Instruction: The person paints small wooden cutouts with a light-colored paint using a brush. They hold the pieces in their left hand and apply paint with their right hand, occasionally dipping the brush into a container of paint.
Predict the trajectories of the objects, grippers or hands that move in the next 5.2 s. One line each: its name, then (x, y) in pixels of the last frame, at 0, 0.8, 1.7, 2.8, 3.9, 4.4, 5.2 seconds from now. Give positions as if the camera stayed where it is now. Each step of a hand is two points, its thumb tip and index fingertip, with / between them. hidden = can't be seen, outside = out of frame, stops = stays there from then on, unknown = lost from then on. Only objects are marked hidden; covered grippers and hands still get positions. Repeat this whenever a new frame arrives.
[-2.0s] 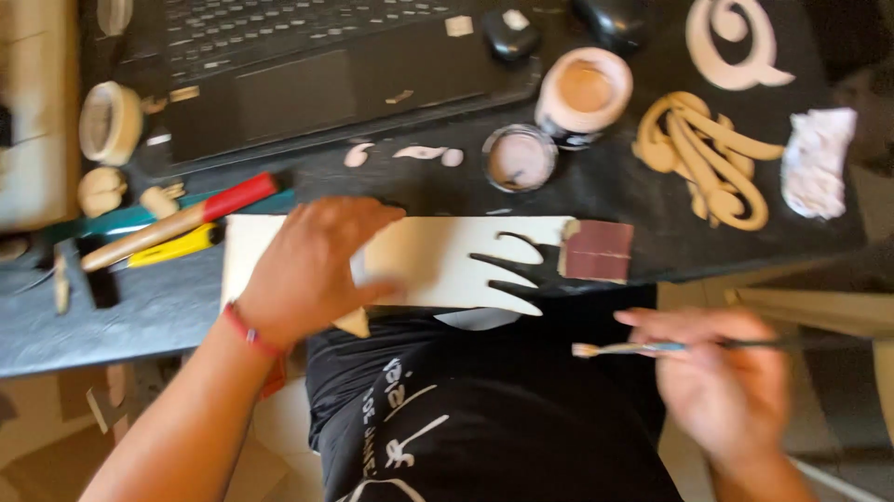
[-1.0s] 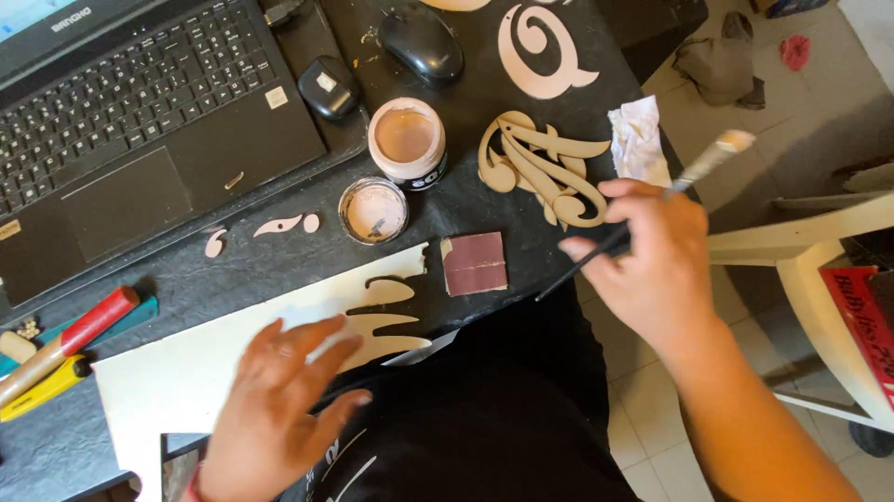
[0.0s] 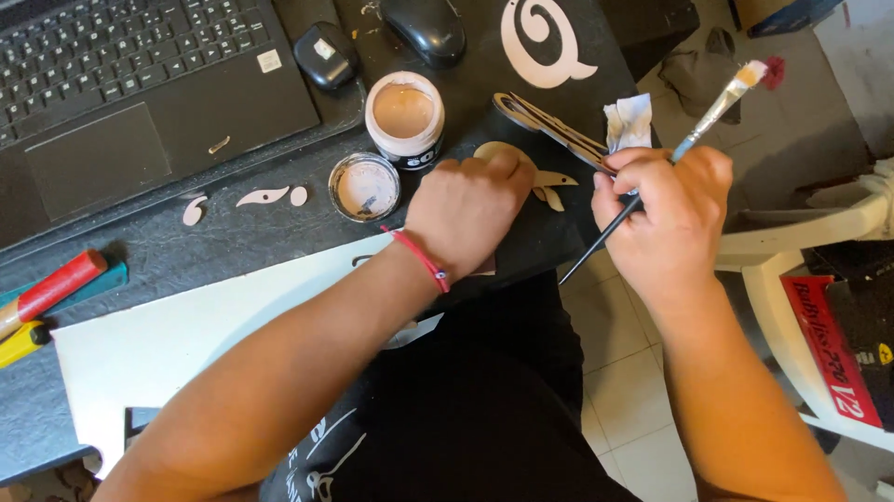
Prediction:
paintbrush with dark handle: (664, 172) (655, 183) (639, 201) (447, 359) (471, 55) (509, 43) (469, 141)
slender leaf-shaped wooden cutout: (548, 181) (546, 214) (546, 235) (208, 346) (192, 343) (213, 331) (201, 330)
ornate wooden letter A: (556, 131) (556, 137) (547, 144) (493, 170) stops
left hand: (502, 188)/(514, 185) (510, 198)/(514, 197) (511, 211)/(509, 214) (231, 370)/(250, 341) (200, 386)/(193, 358) (205, 373)/(209, 352) (212, 363)/(218, 347)
right hand: (613, 170)/(624, 194) (605, 174)/(616, 205) (587, 193)/(600, 217) (417, 366)/(424, 325) (422, 93)/(423, 94) (440, 71)/(448, 63) (455, 143)/(474, 124)

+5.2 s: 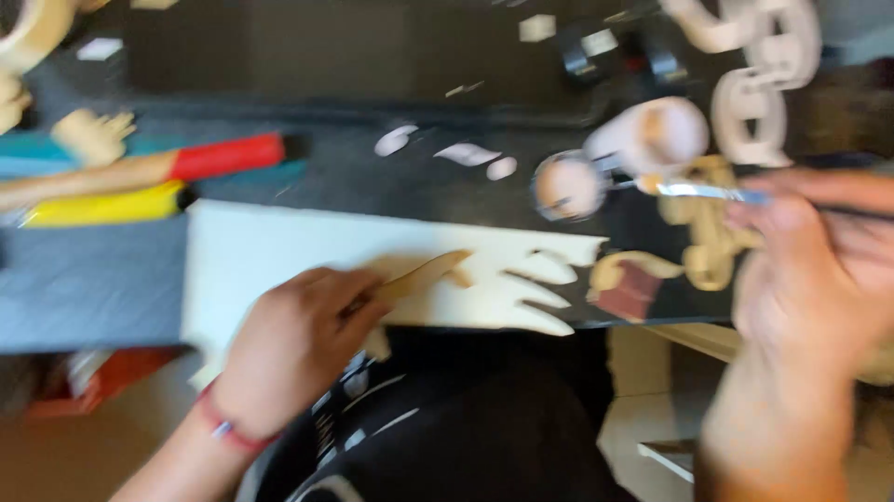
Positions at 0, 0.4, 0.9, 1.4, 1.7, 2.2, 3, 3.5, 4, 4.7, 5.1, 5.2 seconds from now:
paintbrush with dark handle: (782, 202) (649, 367) (640, 369) (641, 407) (637, 407) (633, 402) (657, 389) (599, 340) (619, 447) (622, 443) (629, 419) (620, 445)
slender leaf-shaped wooden cutout: (422, 276) (442, 266) (470, 263) (471, 269) (469, 267) (450, 277) (456, 291) (454, 328) stops
left hand: (383, 307)/(381, 291) (388, 292)/(393, 304) (423, 303)/(420, 317) (421, 310)/(420, 320) (422, 312)/(422, 322) (407, 315)/(406, 328) (407, 336)/(406, 348) (441, 373)/(425, 397) (434, 376)/(449, 400) (430, 372)/(434, 399) (437, 373)/(410, 409) (438, 374)/(411, 410)
right hand: (769, 199)/(794, 189) (604, 354)/(647, 342) (560, 319)/(586, 312) (566, 343)/(593, 356) (550, 325)/(572, 334) (544, 326)/(564, 334) (615, 367)/(647, 344) (583, 345)/(584, 326) (530, 390)/(547, 388) (546, 393)/(585, 405) (561, 374)/(598, 376) (551, 395)/(582, 398)

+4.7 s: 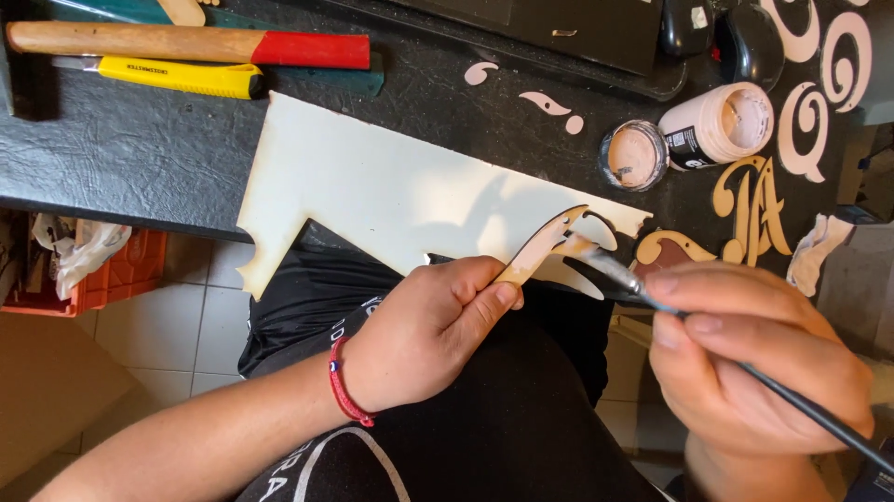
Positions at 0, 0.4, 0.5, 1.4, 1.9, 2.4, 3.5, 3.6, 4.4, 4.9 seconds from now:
paintbrush with dark handle: (733, 358) (741, 340) (727, 363) (681, 397) (735, 383) (697, 393) (700, 396) (694, 383) (772, 354) (769, 373)
slender leaf-shaped wooden cutout: (541, 245) (544, 248) (543, 250) (548, 256) (549, 260) (552, 261) (549, 261) stops
left hand: (512, 290)/(503, 321) (516, 294)/(479, 325) (517, 295)/(480, 327) (519, 296)/(497, 332) (520, 300)/(492, 336) (522, 301)/(493, 336) (519, 302)/(480, 332) (519, 301)/(481, 333) (521, 304)/(490, 336) (517, 303)/(503, 336)
right hand: (651, 312)/(696, 323) (667, 297)/(712, 299) (651, 316)/(691, 317) (610, 336)/(637, 352) (660, 325)/(704, 345) (623, 330)/(670, 336) (630, 342)/(678, 342) (619, 320)/(667, 327) (683, 283)/(721, 293) (695, 309)/(739, 326)

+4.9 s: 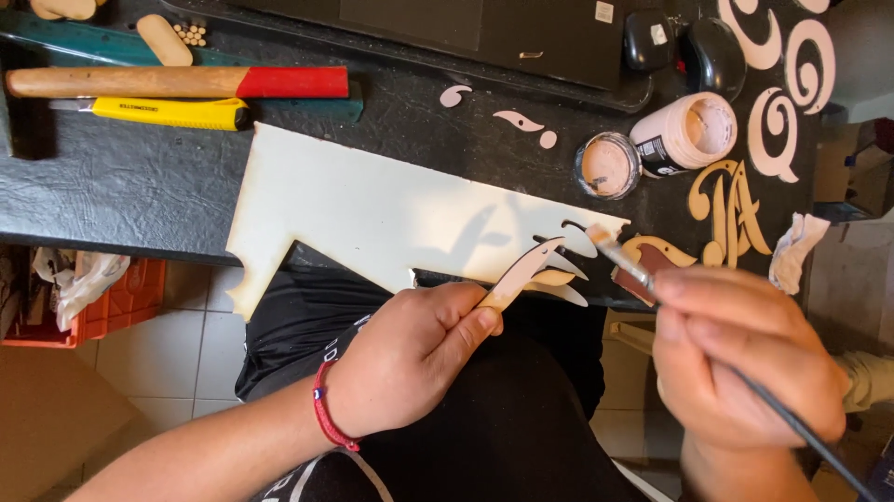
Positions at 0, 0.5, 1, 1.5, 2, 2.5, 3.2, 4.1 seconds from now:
paintbrush with dark handle: (726, 365) (679, 380) outside (833, 133) (878, 133) (855, 179) (729, 256) (744, 272)
slender leaf-shaped wooden cutout: (520, 273) (520, 265) (487, 243) (435, 210) (457, 219) (512, 199) (552, 191) (556, 193)
left hand: (493, 311)/(483, 344) (497, 304)/(458, 339) (456, 296)/(479, 302) (415, 273)/(441, 288) (430, 278)/(445, 302) (488, 267)/(502, 294) (517, 264)/(530, 300) (512, 267)/(518, 301)
right hand: (657, 307)/(695, 322) (625, 344)/(671, 349) (811, 121)/(837, 116) (769, 118)/(779, 124) (806, 109)/(822, 120) outside (682, 248)/(717, 241) (702, 255)/(756, 253)

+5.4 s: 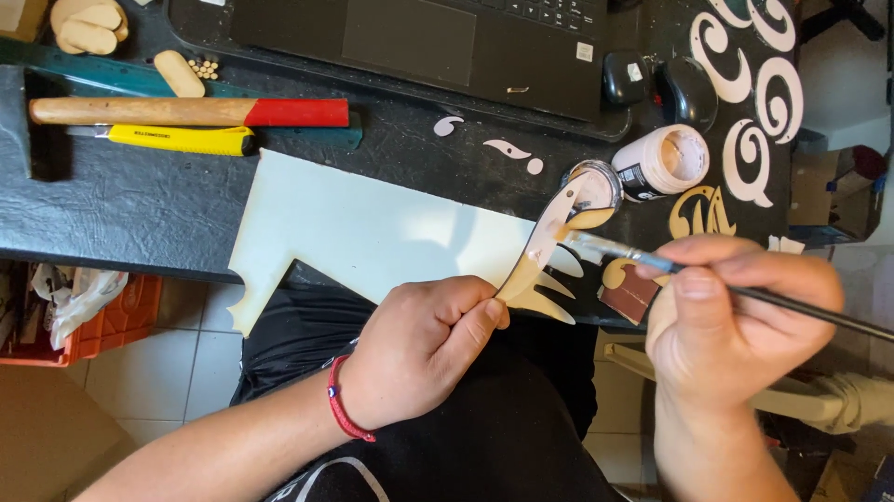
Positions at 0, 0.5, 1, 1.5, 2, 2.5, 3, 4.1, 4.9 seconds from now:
paintbrush with dark handle: (726, 286) (709, 298) (707, 294) (695, 306) (693, 311) (700, 310) (753, 278) (763, 328) (757, 332)
slender leaf-shaped wooden cutout: (546, 234) (540, 236) (541, 228) (536, 229) (537, 234) (537, 234) (546, 255) (543, 279) (549, 294)
left hand: (495, 302)/(498, 332) (493, 301)/(498, 332) (492, 297)/(498, 329) (492, 297)/(495, 328) (490, 297)/(494, 328) (490, 300)/(494, 331) (488, 313)/(448, 345) (477, 331)/(445, 356) (478, 341)/(450, 364)
right hand: (692, 276)/(733, 266) (679, 288)/(712, 280) (675, 283)/(702, 278) (657, 284)/(681, 279) (658, 290)/(686, 287) (673, 301)/(709, 294) (711, 268)/(764, 272) (771, 344)/(823, 354) (756, 342)/(809, 359)

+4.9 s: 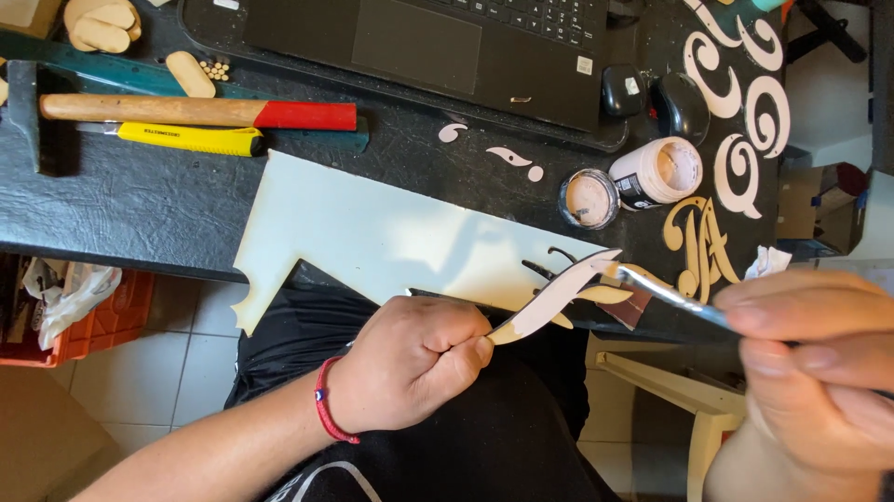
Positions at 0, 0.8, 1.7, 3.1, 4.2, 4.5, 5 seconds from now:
paintbrush with dark handle: (754, 332) (726, 391) (740, 359) (756, 324) (611, 295) (599, 287) (594, 288)
slender leaf-shaped wooden cutout: (556, 294) (551, 289) (544, 279) (540, 274) (460, 278) stops
left hand: (487, 339)/(458, 362) (486, 337)/(459, 361) (484, 326)/(446, 351) (481, 323)/(446, 350) (436, 327)/(437, 358) stops
right hand: (754, 342)/(804, 357) (712, 390)/(740, 384) (715, 352)/(770, 357) (746, 337)/(804, 349) (558, 277)/(578, 282) (548, 272)/(567, 276) (540, 267)/(559, 272)

